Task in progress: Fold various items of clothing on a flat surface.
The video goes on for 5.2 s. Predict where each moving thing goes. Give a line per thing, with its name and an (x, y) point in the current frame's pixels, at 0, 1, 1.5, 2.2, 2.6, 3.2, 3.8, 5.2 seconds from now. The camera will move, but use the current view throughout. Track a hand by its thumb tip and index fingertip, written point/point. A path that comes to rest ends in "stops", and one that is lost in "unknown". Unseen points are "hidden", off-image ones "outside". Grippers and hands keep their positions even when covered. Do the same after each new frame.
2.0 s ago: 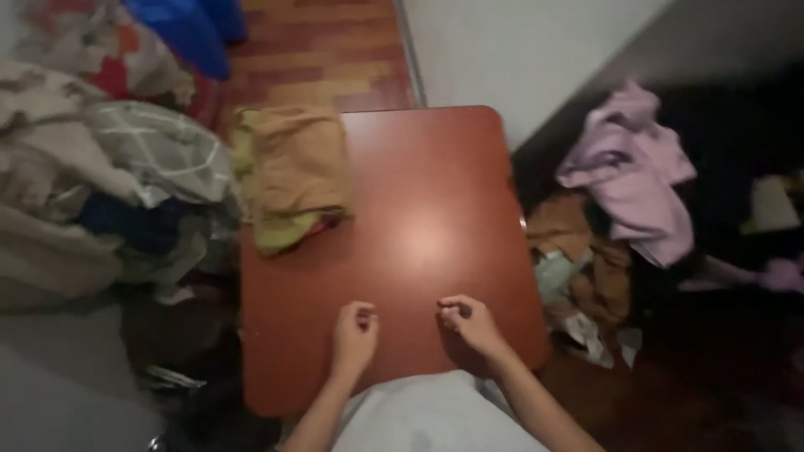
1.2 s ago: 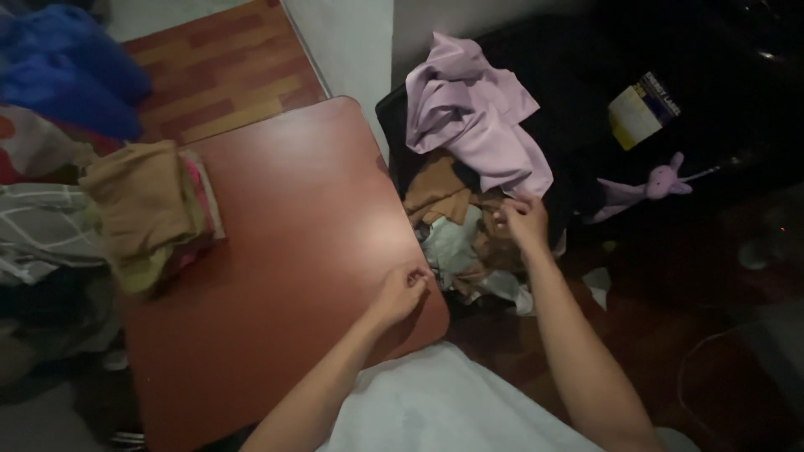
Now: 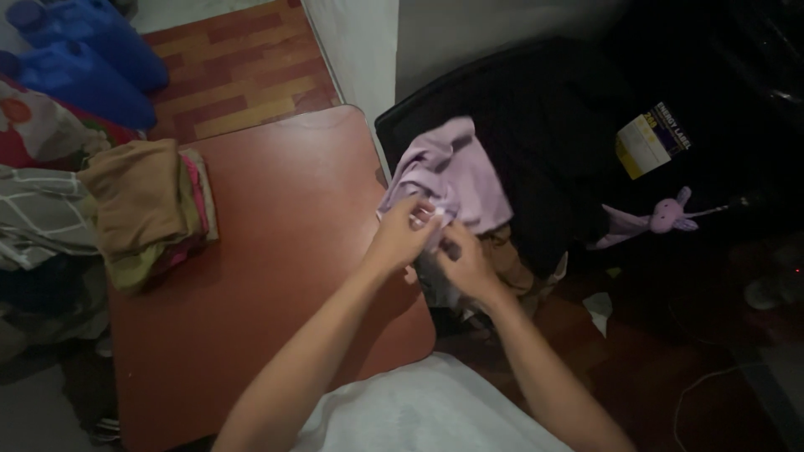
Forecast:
lilac garment: (450, 176) (380, 271) (317, 339) (184, 369) (268, 333) (190, 355) (236, 358) (304, 335)
left hand: (439, 220)/(430, 209) (344, 288)/(350, 289) (251, 353)/(265, 342) (279, 339)/(277, 335) (262, 369)/(260, 367) outside (54, 422)/(67, 412) (255, 358)/(257, 351)
right hand: (433, 249)/(431, 230) (404, 255)/(398, 238) (352, 288)/(354, 285) (295, 340)/(286, 316) (377, 228)/(376, 224) (399, 250)/(388, 241) (468, 229)/(461, 226) (405, 277)/(399, 266)

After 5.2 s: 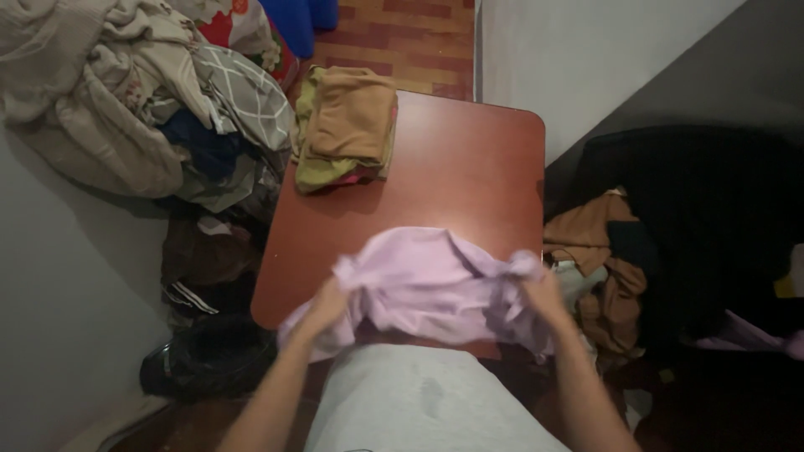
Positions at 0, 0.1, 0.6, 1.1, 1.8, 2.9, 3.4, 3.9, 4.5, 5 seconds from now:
lilac garment: (425, 286) (434, 274) (419, 271) (429, 244) (421, 263) (427, 257) (425, 252) (425, 245) stops
left hand: (348, 288)/(349, 283) (335, 260)/(337, 254) (310, 270)/(314, 268) (298, 199)/(297, 186) (286, 171)/(278, 165) (363, 313)/(345, 265) (349, 307)/(356, 294) (383, 265)/(368, 258) (367, 297)/(364, 281) (326, 274)/(328, 273)
right hand: (515, 277)/(510, 265) (532, 260)/(525, 252) (572, 256)/(564, 251) (593, 234)/(594, 227) (595, 230)/(602, 223) (510, 309)/(532, 311) (510, 298)/(501, 296) (522, 269)/(507, 272) (482, 284)/(473, 285) (489, 274)/(495, 264)

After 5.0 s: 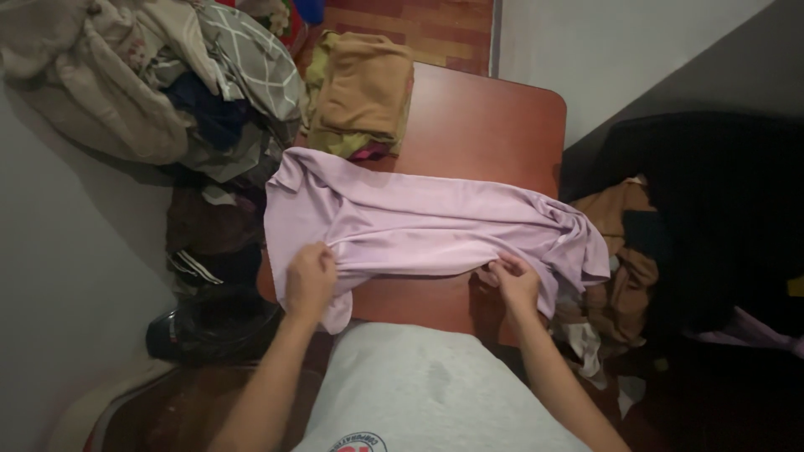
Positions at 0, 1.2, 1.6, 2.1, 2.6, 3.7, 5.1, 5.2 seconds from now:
lilac garment: (430, 231) (432, 229) (428, 243) (425, 223) (416, 258) (406, 255) (403, 248) (404, 247)
left hand: (327, 260)/(329, 258) (348, 270)/(338, 245) (316, 298)/(308, 273) (267, 222)/(265, 211) (305, 286)/(300, 278) (343, 210)/(330, 187) (406, 287)/(403, 248) (407, 291)/(404, 252)
right hand: (492, 264)/(498, 254) (495, 261)/(497, 263) (531, 297)/(524, 283) (599, 239)/(594, 235) (573, 298)/(573, 288) (561, 277)/(564, 278) (491, 320)/(478, 316) (494, 304)/(487, 305)

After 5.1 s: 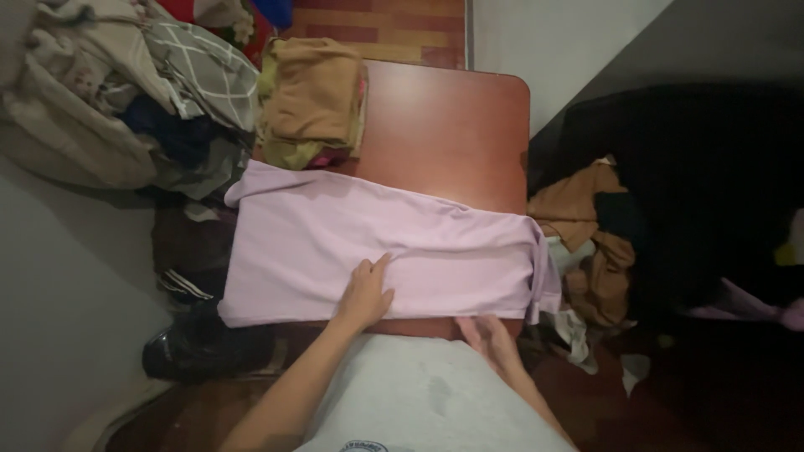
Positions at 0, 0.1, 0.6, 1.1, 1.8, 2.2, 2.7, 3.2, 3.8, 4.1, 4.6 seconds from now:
lilac garment: (387, 251) (387, 250) (402, 246) (429, 258) (418, 241) (419, 239) (387, 238) (383, 237) (372, 246) stops
left hand: (391, 292)/(385, 253) (392, 295)/(387, 257) (446, 300)/(448, 265) (312, 274)/(278, 253) (322, 198)/(299, 187) (363, 265)/(364, 242) (363, 259)/(362, 246) (456, 272)/(441, 235) (344, 261)/(341, 248) (301, 310)/(292, 312) (308, 267)/(271, 263)
right hand: (484, 315)/(471, 312) (484, 299)/(478, 300) (565, 237)/(556, 231) (578, 236)/(584, 233) (550, 244)/(558, 248) (571, 247)/(572, 245) (416, 311)/(418, 293) (410, 312)/(413, 294) (401, 321)/(410, 294) (404, 312)/(395, 268) (402, 294)/(395, 263)

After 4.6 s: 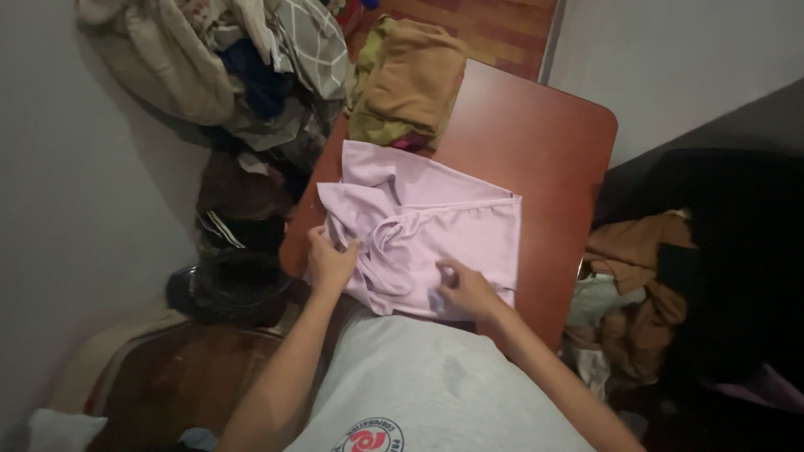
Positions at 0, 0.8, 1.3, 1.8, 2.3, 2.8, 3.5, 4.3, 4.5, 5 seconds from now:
lilac garment: (421, 234) (431, 223) (432, 230) (435, 234) (435, 236) (436, 239) (442, 238) (444, 241) (443, 246) (466, 243)
left hand: (359, 241)/(324, 228) (336, 229)/(343, 229) (369, 258)/(336, 211) (381, 277)/(355, 210) (354, 228)/(320, 206) (361, 233)/(351, 225) (464, 235)/(482, 201) (363, 234)/(346, 198) (368, 234)/(367, 205) (391, 240)/(386, 211)
right hand: (439, 292)/(439, 261) (362, 218)/(359, 196) (475, 281)/(482, 273) (442, 306)/(454, 284) (449, 305)/(460, 287) (454, 297)/(461, 289) (502, 287)/(510, 281) (531, 273)/(557, 267) (526, 279)/(536, 276) (557, 248)/(557, 242)

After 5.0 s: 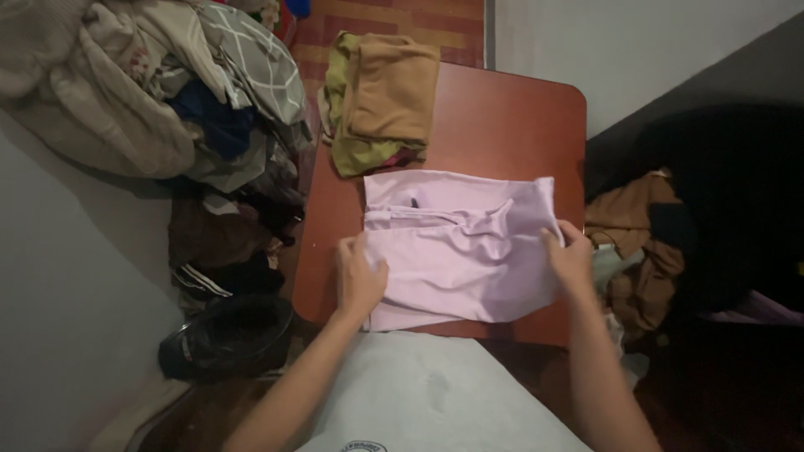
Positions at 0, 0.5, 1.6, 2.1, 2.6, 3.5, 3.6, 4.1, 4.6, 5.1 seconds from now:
lilac garment: (459, 249) (421, 245) (412, 249) (414, 252) (406, 247) (422, 250) (427, 257) (440, 256) (434, 260) (426, 263)
left hand: (384, 263)/(373, 235) (377, 255)/(366, 241) (369, 210)/(364, 191) (367, 222)/(352, 205) (392, 324)/(392, 290) (394, 313)/(386, 304) (389, 309)/(385, 299) (419, 266)/(405, 232) (396, 227)/(385, 231) (366, 270)/(352, 265)
right hand: (545, 233)/(544, 227) (434, 242)/(435, 226) (401, 329)/(391, 291) (404, 326)/(398, 304) (440, 335)/(429, 299) (458, 297)/(450, 288) (465, 300)/(457, 295) (478, 243)/(470, 246) (463, 241)/(462, 221) (450, 257)/(462, 244)

